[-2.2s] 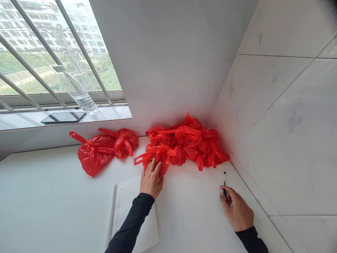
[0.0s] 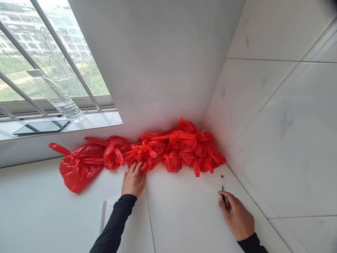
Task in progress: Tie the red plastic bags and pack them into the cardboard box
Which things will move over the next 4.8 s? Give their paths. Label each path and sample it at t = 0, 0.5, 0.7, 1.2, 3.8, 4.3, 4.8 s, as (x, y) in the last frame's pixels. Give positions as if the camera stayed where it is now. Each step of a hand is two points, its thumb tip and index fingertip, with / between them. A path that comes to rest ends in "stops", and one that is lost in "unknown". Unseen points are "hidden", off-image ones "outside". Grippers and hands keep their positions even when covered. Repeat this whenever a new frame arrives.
red plastic bag with sweets: (142, 157) (146, 154) (146, 154) (146, 154) (146, 154) (155, 155) (182, 246)
black pen: (224, 198) (223, 195) (222, 192) (221, 190) (226, 206) (225, 205) (226, 203)
left hand: (146, 171)/(141, 162) (161, 157)/(163, 147) (170, 157)/(167, 147) (174, 157)/(173, 147) unknown

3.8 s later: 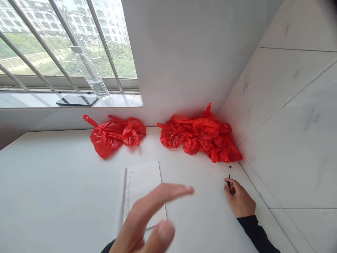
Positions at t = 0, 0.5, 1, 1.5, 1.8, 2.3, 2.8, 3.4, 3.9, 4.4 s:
red plastic bag with sweets: (171, 136) (170, 135) (198, 193) (201, 217) (191, 227) (184, 237) (184, 231) (184, 234) (181, 230) (185, 229)
right hand: (228, 186)/(226, 181) (227, 184)/(225, 181) (228, 185)/(226, 180) (228, 184)/(227, 180) (221, 196)/(218, 189) (193, 218)/(187, 214) (193, 218)/(190, 214) (188, 219)/(184, 214) (188, 222)/(186, 207) (193, 217)/(191, 205)

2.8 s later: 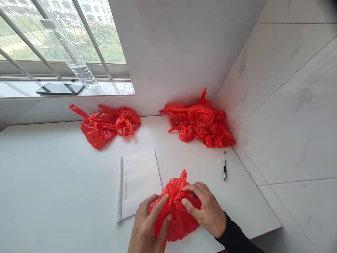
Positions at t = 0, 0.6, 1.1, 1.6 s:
right hand: (187, 198)/(184, 195) (182, 199)/(179, 195) (182, 202)/(180, 190) (187, 198)/(185, 188)

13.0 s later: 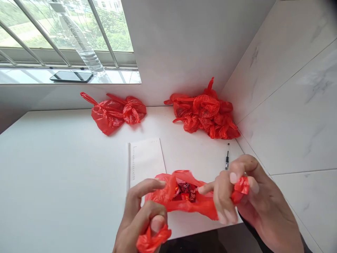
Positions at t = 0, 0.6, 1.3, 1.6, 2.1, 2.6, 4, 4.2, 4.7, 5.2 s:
red plastic bag with sweets: (184, 195) (158, 205) (168, 197) (171, 196) (173, 192) (176, 191) (171, 189) (173, 190) stops
right hand: (241, 177)/(228, 186) (176, 215)/(171, 216) (189, 194)/(179, 182) (179, 194)/(172, 187) (181, 194)/(176, 185) (182, 177)/(173, 178) (190, 176)/(192, 186) (199, 172)/(201, 182) (185, 189)/(179, 173) (181, 196)/(176, 179)

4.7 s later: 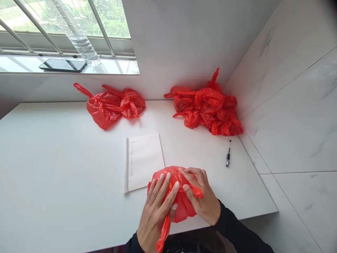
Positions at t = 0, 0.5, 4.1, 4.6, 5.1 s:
red plastic bag with sweets: (175, 193) (175, 193) (146, 104) stops
red plastic bag: (209, 100) (209, 100) (209, 100) (203, 100) (197, 121)
white notepad: (144, 161) (144, 161) hidden hidden (158, 167)
right hand: (185, 187)/(179, 171) (181, 193)/(175, 177) (204, 133)/(206, 123) (207, 96)/(209, 94) (208, 114)/(207, 111)

